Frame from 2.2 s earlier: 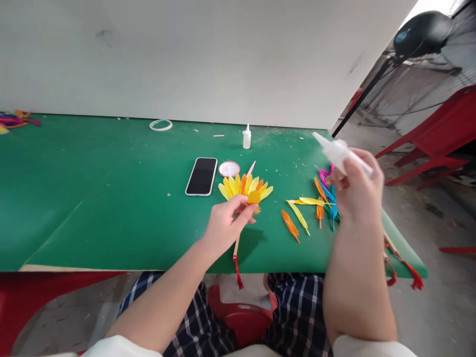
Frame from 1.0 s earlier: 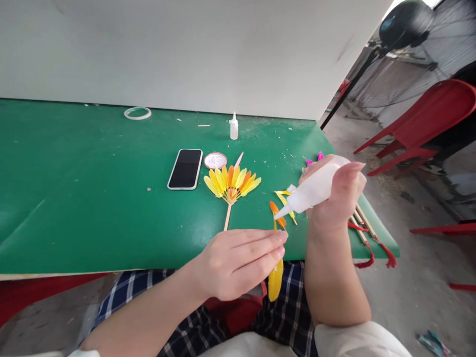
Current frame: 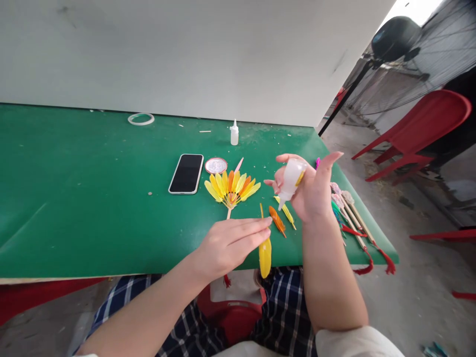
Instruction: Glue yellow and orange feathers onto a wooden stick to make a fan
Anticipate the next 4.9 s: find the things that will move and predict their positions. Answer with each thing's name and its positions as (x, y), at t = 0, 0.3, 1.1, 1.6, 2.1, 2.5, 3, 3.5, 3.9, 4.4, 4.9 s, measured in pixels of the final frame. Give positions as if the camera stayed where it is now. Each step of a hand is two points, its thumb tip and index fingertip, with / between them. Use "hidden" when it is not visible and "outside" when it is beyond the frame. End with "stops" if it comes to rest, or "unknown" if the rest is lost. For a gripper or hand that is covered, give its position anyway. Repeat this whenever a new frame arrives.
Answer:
white squeeze glue bottle: (292, 179) (281, 183) (275, 178) (276, 180) (290, 186) (295, 184) (291, 183) stops
golden yellow feather: (265, 252) (265, 251) (265, 251) (265, 251) (266, 250) (268, 262) stops
left hand: (258, 241)/(272, 234) (257, 238)/(271, 233) (258, 240)/(272, 233) (259, 240)/(272, 233) (261, 240)/(272, 235) (266, 248)/(276, 244) stops
right hand: (326, 150)/(275, 161) (305, 155)/(263, 164) (267, 180)/(269, 166) (262, 182)/(269, 172) (296, 156)/(281, 182) (325, 157)/(287, 178) (321, 159)/(284, 178) (324, 160)/(284, 179) (327, 163)/(283, 180) stops

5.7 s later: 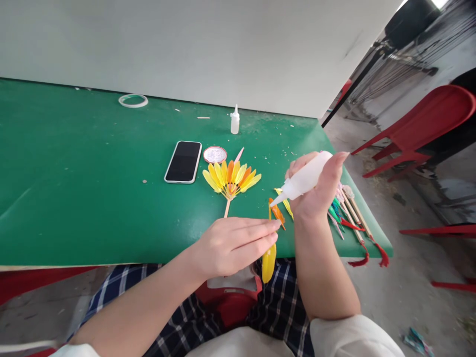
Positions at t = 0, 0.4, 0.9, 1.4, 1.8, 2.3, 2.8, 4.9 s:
white squeeze glue bottle: (304, 178) (304, 181) (305, 180) (303, 171) (311, 152) (282, 165) stops
golden yellow feather: (269, 257) (269, 257) (269, 257) (270, 261) (266, 255) (263, 255) (239, 207) (448, 237)
yellow and orange feather fan with wooden handle and red tassel: (230, 191) (230, 191) (230, 191) (230, 191) (230, 191) (230, 191) (230, 191) (231, 167)
left hand: (269, 243)/(278, 241) (269, 243)/(278, 241) (269, 243)/(279, 242) (271, 247)/(280, 245) (265, 244)/(276, 242) (258, 239)/(274, 239) (236, 198)/(246, 193) (234, 184)/(229, 175)
right hand: (346, 153)/(297, 174) (345, 154)/(297, 177) (326, 163)/(278, 159) (329, 154)/(294, 154) (308, 151)/(313, 146) (273, 171)/(282, 164) (284, 179)/(281, 171) (381, 246)/(329, 220)

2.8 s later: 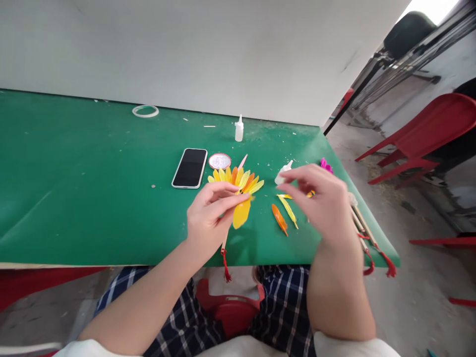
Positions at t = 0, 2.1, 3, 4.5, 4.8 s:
golden yellow feather: (242, 211) (433, 240) (271, 167) (263, 166) (264, 167)
yellow and orange feather fan with wooden handle and red tassel: (234, 190) (235, 173) (232, 172) (227, 171) (228, 170)
left hand: (239, 203)/(249, 199) (238, 189)/(233, 181) (235, 189)/(230, 180) (232, 183)/(231, 183) (233, 184)/(232, 183)
right hand: (285, 185)/(282, 178) (373, 248)/(327, 224) (256, 173)/(256, 183) (253, 179)/(253, 179) (241, 182)/(238, 187)

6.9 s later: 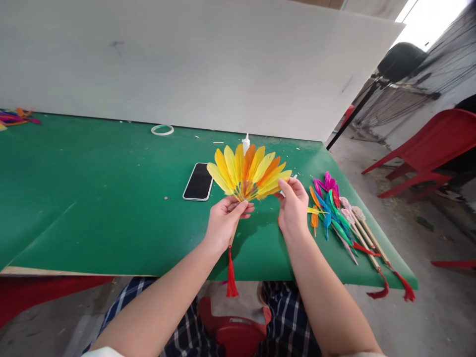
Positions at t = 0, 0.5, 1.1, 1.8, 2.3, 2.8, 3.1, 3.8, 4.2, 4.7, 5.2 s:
golden yellow feather: (274, 188) (273, 186) (273, 188) (267, 183) stops
right hand: (282, 181)/(283, 182) (291, 179)/(290, 180) (287, 179)/(287, 180) (248, 195)/(246, 198) (248, 195)/(249, 202) stops

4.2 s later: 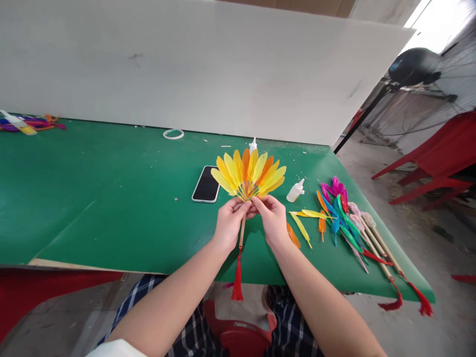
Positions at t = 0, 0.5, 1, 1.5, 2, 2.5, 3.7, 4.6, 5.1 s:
right hand: (255, 198)/(256, 204) (256, 198)/(256, 204) (256, 198)/(256, 204) (257, 198)/(256, 203) (255, 199)/(256, 204) (254, 199)/(254, 203) (271, 191)/(266, 195) (255, 199)/(255, 203) (254, 199)/(254, 205)

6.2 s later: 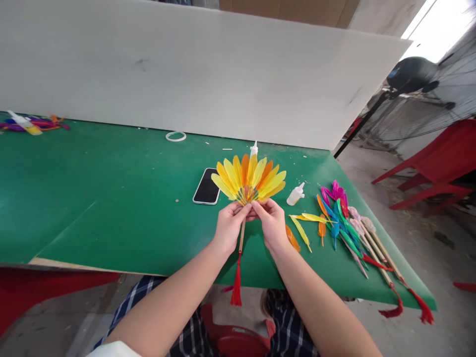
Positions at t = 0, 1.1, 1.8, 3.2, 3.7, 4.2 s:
golden yellow feather: (274, 189) (278, 189) (278, 191) (272, 187) (257, 171) (274, 187)
yellow and orange feather fan with wooden handle and red tassel: (247, 193) (253, 192) (250, 192) (246, 196) (229, 185) (240, 196)
left hand: (252, 204)/(253, 203) (258, 209)/(256, 198) (252, 203)/(253, 200) (254, 205)/(255, 204) (237, 193)/(240, 196) (249, 208)/(251, 211)
right hand: (255, 202)/(256, 206) (257, 200)/(255, 205) (256, 201)/(256, 204) (259, 200)/(257, 207) (236, 217)/(229, 222) (241, 236)/(235, 241)

